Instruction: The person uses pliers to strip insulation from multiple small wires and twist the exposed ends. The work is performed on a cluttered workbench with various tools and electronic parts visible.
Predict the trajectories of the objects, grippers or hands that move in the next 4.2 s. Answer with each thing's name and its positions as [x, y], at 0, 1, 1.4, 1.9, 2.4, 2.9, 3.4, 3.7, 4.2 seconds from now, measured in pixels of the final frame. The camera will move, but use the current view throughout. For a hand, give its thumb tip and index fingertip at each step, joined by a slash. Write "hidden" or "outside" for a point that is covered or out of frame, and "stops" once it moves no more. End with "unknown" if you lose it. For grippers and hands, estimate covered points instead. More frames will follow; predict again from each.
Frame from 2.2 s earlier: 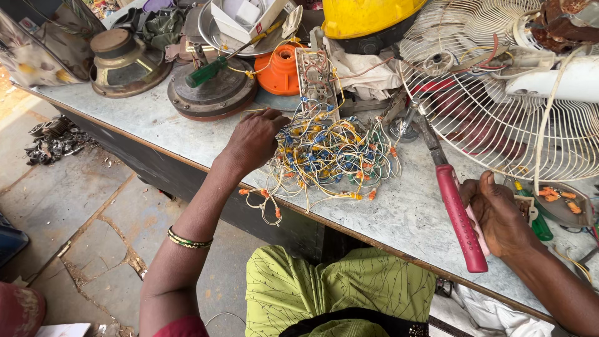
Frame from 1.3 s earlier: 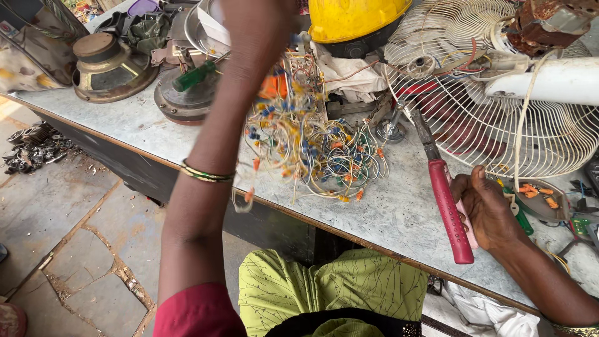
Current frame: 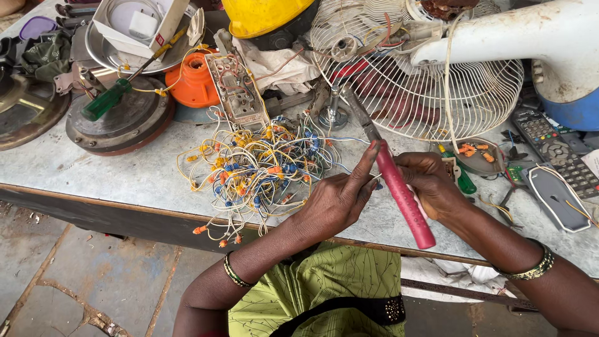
pink-handled pliers: [383, 154] [390, 163] [392, 162] [408, 188] [375, 215] [344, 222] [351, 224] [366, 230] [381, 221]
tangled bundle of wires with coloured bulbs: [260, 168] [258, 171] [256, 171] [254, 171] [249, 172] [247, 175] [244, 176] [237, 179] [239, 181]
small blue bulb with short wire: hidden hidden hidden [339, 129] [313, 108] [300, 98] [309, 84] [286, 85] [329, 147]
left hand: [370, 188]/[365, 144] [385, 193]/[384, 182] [375, 183]/[378, 173] [327, 148]/[327, 152] [311, 133]/[325, 135] [297, 124]/[314, 125] [311, 112]/[326, 113] [278, 114]/[289, 119] [322, 166]/[315, 165]
right hand: [399, 172]/[389, 164] [416, 169]/[398, 169] [426, 156]/[401, 171] [438, 168]/[408, 201] [408, 205]/[369, 223] [380, 253]/[354, 245] [352, 295]/[340, 251] [390, 280]/[366, 273] [436, 252]/[382, 264]

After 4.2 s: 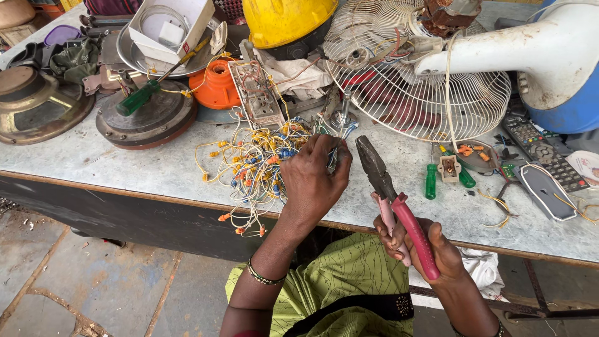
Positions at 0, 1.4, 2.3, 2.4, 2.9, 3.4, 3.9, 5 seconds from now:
pink-handled pliers: [393, 201] [397, 205] [383, 201] [385, 201] [387, 199] [383, 190] [380, 189] [387, 186]
small blue bulb with short wire: [351, 128] [361, 142] [356, 162] [359, 162] [355, 162] [359, 156] [356, 154] [353, 156]
left hand: [344, 146]/[338, 144] [348, 158]/[343, 160] [357, 182]/[348, 175] [359, 181]/[350, 172] [350, 173]/[336, 172] [356, 165]/[350, 169] [352, 163]/[346, 162] [350, 163]/[342, 168]
right hand: [445, 226]/[394, 242] [412, 211]/[387, 230] [419, 240]/[371, 220] [418, 237]/[372, 221] [413, 248]/[380, 215] [419, 232]/[379, 221] [418, 229]/[380, 226] [444, 193]/[384, 218]

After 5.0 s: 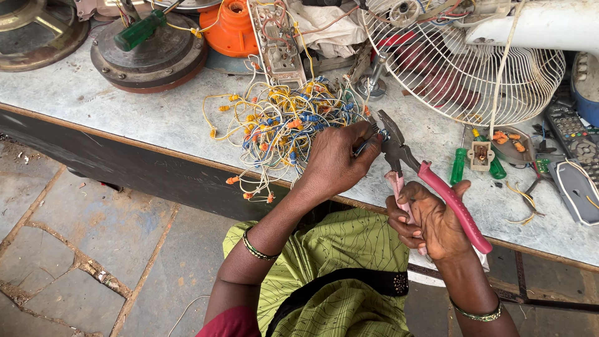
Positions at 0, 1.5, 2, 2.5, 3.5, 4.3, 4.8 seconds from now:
pink-handled pliers: [412, 170] [411, 180] [408, 188] [428, 138] [430, 124] [425, 127] [429, 137]
tangled bundle of wires with coloured bulbs: [284, 124] [284, 124] [283, 124] [280, 126] [284, 111] [286, 111] [286, 107]
small blue bulb with short wire: [384, 133] [400, 134] [399, 137] hidden hidden hidden [425, 76]
left hand: [379, 141]/[368, 145] [385, 149]/[374, 148] [386, 153]/[380, 152] [395, 100]/[394, 109] [400, 89]/[395, 97] [398, 96]/[396, 94] [405, 85]/[401, 94]
right hand: [476, 185]/[404, 204] [475, 212]/[408, 209] [437, 238]/[397, 204] [432, 175]/[412, 143] [438, 148]/[411, 153] [451, 132]/[406, 157] [436, 148]/[418, 157]

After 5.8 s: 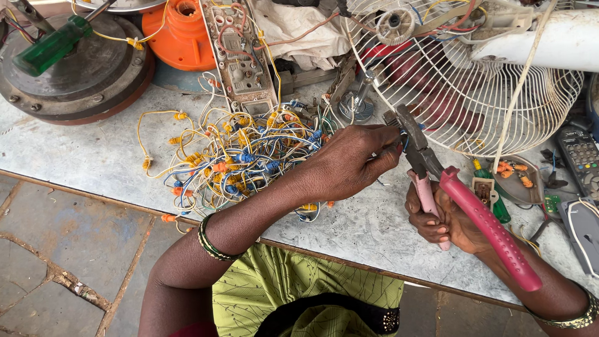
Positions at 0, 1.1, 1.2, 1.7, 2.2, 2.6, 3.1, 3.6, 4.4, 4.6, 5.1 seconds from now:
pink-handled pliers: [434, 174] [418, 198] [415, 197] [430, 205] [430, 206] [427, 205] [415, 161] [397, 142] [390, 142] stops
tangled bundle of wires with coloured bulbs: [241, 157] [245, 163] [246, 163] [266, 166] [253, 165] [257, 164] [251, 163] [243, 163] stops
small blue bulb with short wire: [412, 131] [414, 133] [415, 133] [422, 145] [465, 142] [447, 158] [402, 114] [403, 93] [397, 95] [394, 97] [386, 98]
left hand: [401, 154]/[393, 149] [413, 164]/[386, 167] [411, 166]/[394, 166] [415, 181]/[416, 175] [420, 186]/[387, 181] [420, 183]/[389, 182] [392, 127]/[369, 147] [374, 101]/[372, 112] [371, 100]/[374, 108] [371, 99]/[369, 116] [364, 99]/[358, 122]
right hand: [456, 186]/[420, 210] [433, 187]/[423, 218] [434, 186]/[421, 213] [432, 165]/[426, 132] [470, 146]/[474, 137] [456, 156]/[455, 148] [427, 182]/[426, 158] [391, 183]/[386, 168] [409, 162]/[384, 171] [406, 164]/[380, 171] [419, 148]/[382, 163]

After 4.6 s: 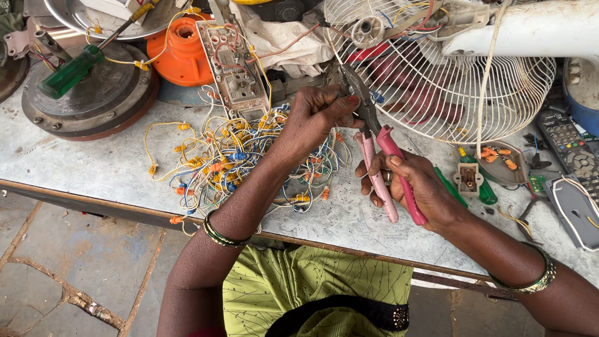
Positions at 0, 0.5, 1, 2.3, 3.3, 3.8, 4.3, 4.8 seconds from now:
pink-handled pliers: [376, 137] [376, 136] [377, 142] [421, 129] outside outside [404, 140] [382, 140]
tangled bundle of wires with coloured bulbs: [243, 157] [244, 161] [245, 160] [261, 168] [261, 168] [261, 168] [261, 168] [250, 154]
small blue bulb with short wire: [377, 96] [371, 99] [376, 105] [352, 141] [540, 147] [501, 172] stops
left hand: [357, 100]/[357, 115] [351, 101]/[348, 122] [355, 107]/[352, 126] [355, 126]/[340, 128] [509, 154]/[515, 158] [439, 135]/[425, 132] [273, 188]/[268, 169] [259, 162]/[261, 150]
right hand: [394, 156]/[372, 165] [405, 141]/[374, 159] [366, 181]/[366, 159] [451, 155]/[398, 147] outside outside/[578, 101] [399, 167]/[382, 151] [386, 155]/[368, 154]

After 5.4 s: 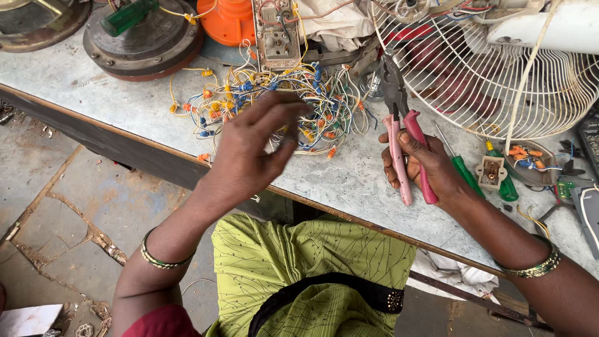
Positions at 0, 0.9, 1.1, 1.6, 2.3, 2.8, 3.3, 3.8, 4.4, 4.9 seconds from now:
left hand: [293, 135]/[305, 121] [319, 76]/[303, 71] [326, 73]/[318, 70] [346, 64]/[346, 66] [334, 98]/[331, 63] [339, 124]/[328, 80] [330, 120]/[332, 80] [334, 98]/[328, 91] [376, 22]/[377, 10] [372, 43]/[372, 44]
right hand: [404, 133]/[383, 139] [403, 133]/[382, 140] [405, 135]/[382, 142] [403, 134]/[381, 142] [405, 134]/[382, 141] [404, 134]/[381, 142] [402, 135]/[379, 143] [402, 134]/[380, 141] [434, 118]/[378, 137] [442, 116]/[383, 135]

